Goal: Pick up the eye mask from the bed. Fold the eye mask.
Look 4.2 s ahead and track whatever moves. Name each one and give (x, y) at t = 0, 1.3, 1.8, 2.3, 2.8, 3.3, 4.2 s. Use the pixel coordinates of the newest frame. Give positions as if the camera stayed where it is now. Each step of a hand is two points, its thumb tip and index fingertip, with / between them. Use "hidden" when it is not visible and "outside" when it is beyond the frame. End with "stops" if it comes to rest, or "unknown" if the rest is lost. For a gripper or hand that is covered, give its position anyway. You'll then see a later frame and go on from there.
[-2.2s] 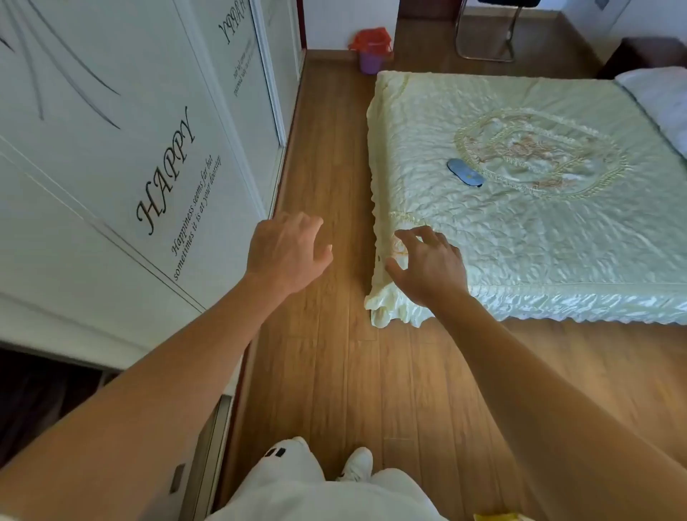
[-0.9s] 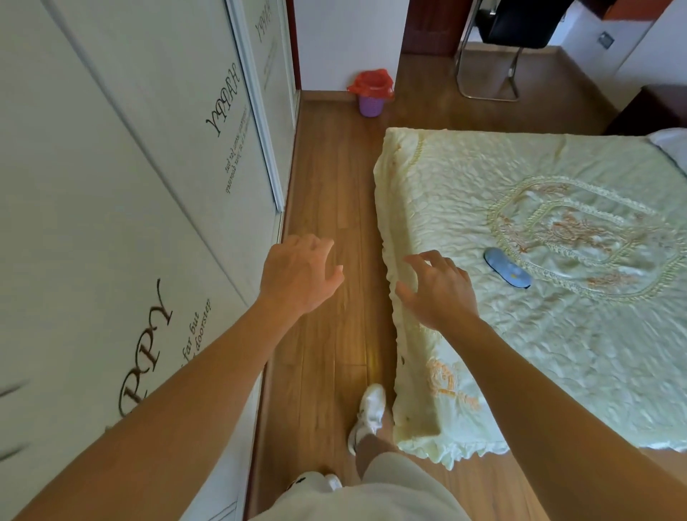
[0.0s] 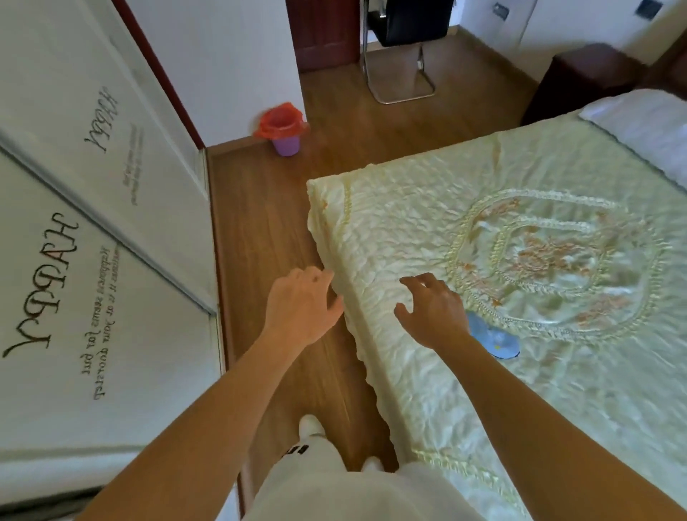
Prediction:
light blue eye mask with black lining: (489, 335) (489, 335) (489, 335) (496, 338) (535, 318) (575, 292) (581, 288)
left hand: (343, 295)/(329, 274) (480, 319)/(483, 309) (474, 342)/(488, 328) (480, 338)/(488, 333) (533, 325)/(534, 326) (587, 281)/(587, 299) (586, 282)/(596, 295)
right hand: (396, 305)/(403, 281) (509, 338)/(526, 331) (496, 364)/(507, 344) (500, 354)/(503, 344) (561, 307)/(561, 309) (590, 282)/(577, 289) (604, 306)/(604, 267)

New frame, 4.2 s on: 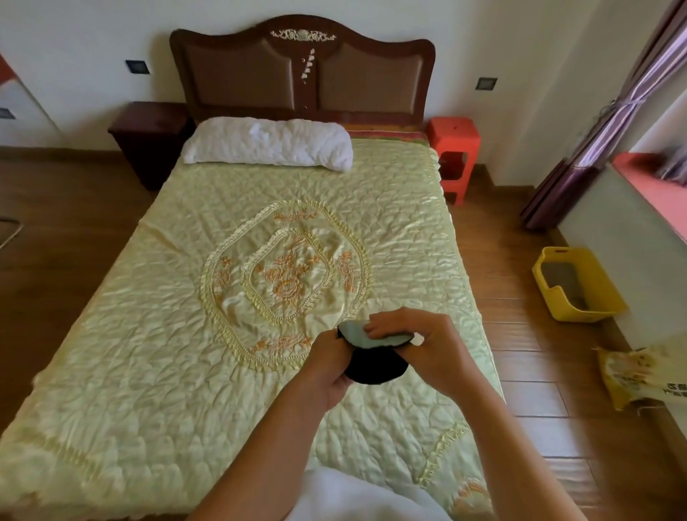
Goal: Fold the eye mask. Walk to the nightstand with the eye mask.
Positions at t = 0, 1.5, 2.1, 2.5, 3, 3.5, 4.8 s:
light blue eye mask with black lining: (374, 350) (235, 460) outside outside hidden hidden outside
left hand: (366, 336)/(378, 334) (269, 407)/(274, 401) outside outside outside outside outside
right hand: (397, 347)/(372, 333) (290, 398)/(282, 402) outside outside outside outside outside

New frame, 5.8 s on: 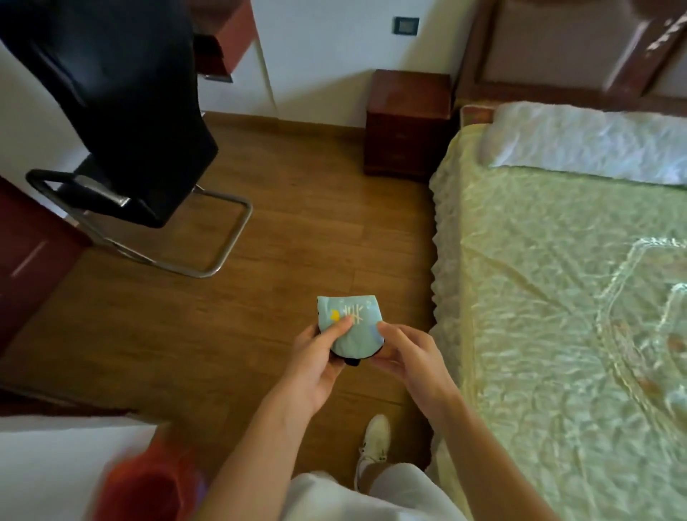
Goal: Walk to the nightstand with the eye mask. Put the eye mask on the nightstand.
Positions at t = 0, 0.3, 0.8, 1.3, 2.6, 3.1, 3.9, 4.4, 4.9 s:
light blue eye mask with black lining: (351, 327) (398, 244) (401, 141) (398, 60) outside outside (421, 23) (415, 82) (412, 89)
left hand: (354, 324)/(349, 318) (402, 236)/(394, 237) (403, 134)/(399, 141) (400, 58)/(398, 64) outside outside (422, 18)/(420, 25) (415, 80)/(413, 82) (412, 87)/(404, 89)
right hand: (378, 326)/(366, 332) (425, 240)/(408, 248) (423, 141)/(410, 145) (417, 51)/(406, 60) outside outside (430, 19)/(428, 29) (427, 88)/(429, 91) (425, 104)/(429, 101)

